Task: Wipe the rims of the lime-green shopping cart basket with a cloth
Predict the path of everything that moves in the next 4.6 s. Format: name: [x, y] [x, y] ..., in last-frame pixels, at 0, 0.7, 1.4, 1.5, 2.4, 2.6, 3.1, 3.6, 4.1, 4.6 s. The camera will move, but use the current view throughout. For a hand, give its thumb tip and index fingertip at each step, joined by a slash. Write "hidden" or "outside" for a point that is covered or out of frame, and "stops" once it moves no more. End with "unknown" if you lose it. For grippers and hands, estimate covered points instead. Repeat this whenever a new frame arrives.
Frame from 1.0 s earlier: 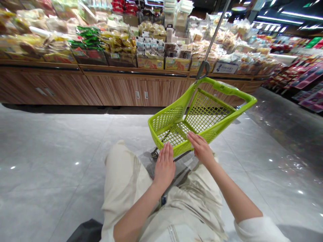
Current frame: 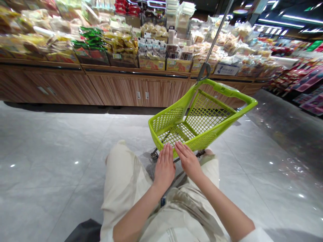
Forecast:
lime-green shopping cart: [190, 122] [190, 122] [190, 122] [190, 122] [187, 122] [184, 123] [178, 127] stops
left hand: [172, 162]/[172, 146] [173, 162]/[171, 145] [174, 162]/[172, 146] [174, 162]/[172, 146] [161, 159]/[161, 144] [152, 162]/[153, 148] [182, 157]/[185, 139] [183, 155]/[186, 138] stops
right hand: [183, 156]/[172, 145] [194, 148]/[185, 136] [205, 143]/[199, 130] [198, 147]/[191, 133] [200, 143]/[192, 131] [204, 142]/[197, 130] [207, 142]/[198, 131] [206, 140]/[196, 130] stops

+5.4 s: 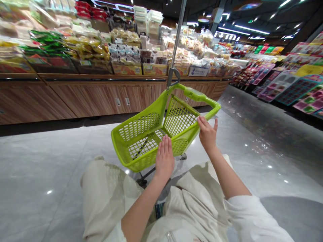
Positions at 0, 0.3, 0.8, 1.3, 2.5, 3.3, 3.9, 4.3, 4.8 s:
right hand: [202, 127]/[196, 118] [180, 144]/[170, 136] [183, 142]/[173, 133] [191, 134]/[183, 124] [187, 138]/[177, 129] [192, 135]/[186, 122] [183, 140]/[174, 129] [195, 134]/[189, 121] [201, 129]/[195, 118]

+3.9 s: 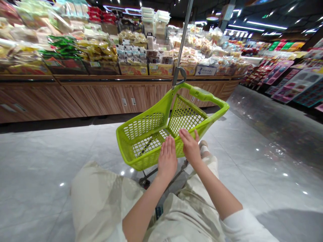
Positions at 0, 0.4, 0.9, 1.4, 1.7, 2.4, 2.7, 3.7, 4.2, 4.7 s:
small white cloth: hidden [198, 122] [204, 119] [204, 119] [175, 135] [203, 120] [174, 136] [188, 126] [190, 126] [193, 125]
right hand: [188, 142]/[178, 130] [201, 135]/[195, 121] [207, 130]/[201, 118] [208, 130]/[201, 118] [186, 145]/[173, 136] [205, 131]/[198, 119] [183, 146]/[172, 135] [193, 140]/[184, 127] [195, 139]/[187, 126] [197, 137]/[190, 124]

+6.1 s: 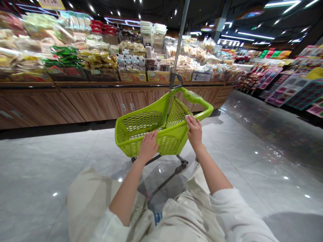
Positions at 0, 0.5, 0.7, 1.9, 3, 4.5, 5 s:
lime-green shopping cart: [160, 126] [154, 129] [151, 131] [149, 136] stops
small white cloth: [187, 118] [178, 122] [176, 124] [199, 117] [188, 124] [195, 121] [187, 126]
left hand: [157, 143]/[158, 131] [145, 145]/[146, 135] [151, 147]/[151, 134] [178, 148]/[177, 131] stops
right hand: [191, 130]/[185, 117] [184, 136]/[175, 121] [183, 139]/[174, 124] [203, 127]/[195, 116] [196, 132]/[186, 124] [201, 132]/[195, 121] [197, 135]/[187, 126]

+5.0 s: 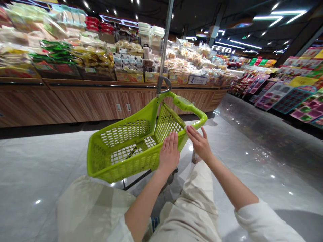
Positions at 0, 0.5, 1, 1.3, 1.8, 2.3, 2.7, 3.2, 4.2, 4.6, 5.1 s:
small white cloth: [187, 128] [196, 121] [206, 116] [197, 119] [207, 116] [201, 117] [200, 118] [188, 124] [205, 117] [203, 116] [195, 121]
right hand: [196, 137]/[187, 128] [203, 130]/[194, 120] [209, 124]/[201, 115] [205, 127]/[195, 119] [210, 124]/[203, 114] [205, 127]/[198, 116] [205, 128]/[197, 117] [198, 133]/[188, 124] [207, 127]/[200, 115] [206, 127]/[199, 116] [202, 130]/[193, 120]

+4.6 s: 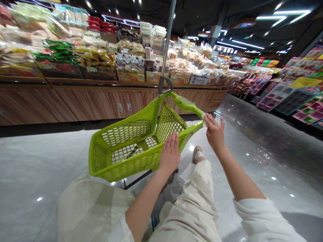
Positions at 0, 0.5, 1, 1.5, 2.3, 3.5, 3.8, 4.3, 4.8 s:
small white cloth: [204, 117] [196, 121] [191, 125] [203, 117] [206, 117] [202, 119] [206, 118] [193, 124] [196, 121]
right hand: [208, 127]/[200, 116] [204, 130]/[194, 120] [200, 133]/[190, 124] [208, 128]/[199, 118] [208, 129]/[201, 118] [206, 130]/[199, 118] [209, 129]/[202, 117] [202, 133]/[193, 122] [204, 131]/[194, 122]

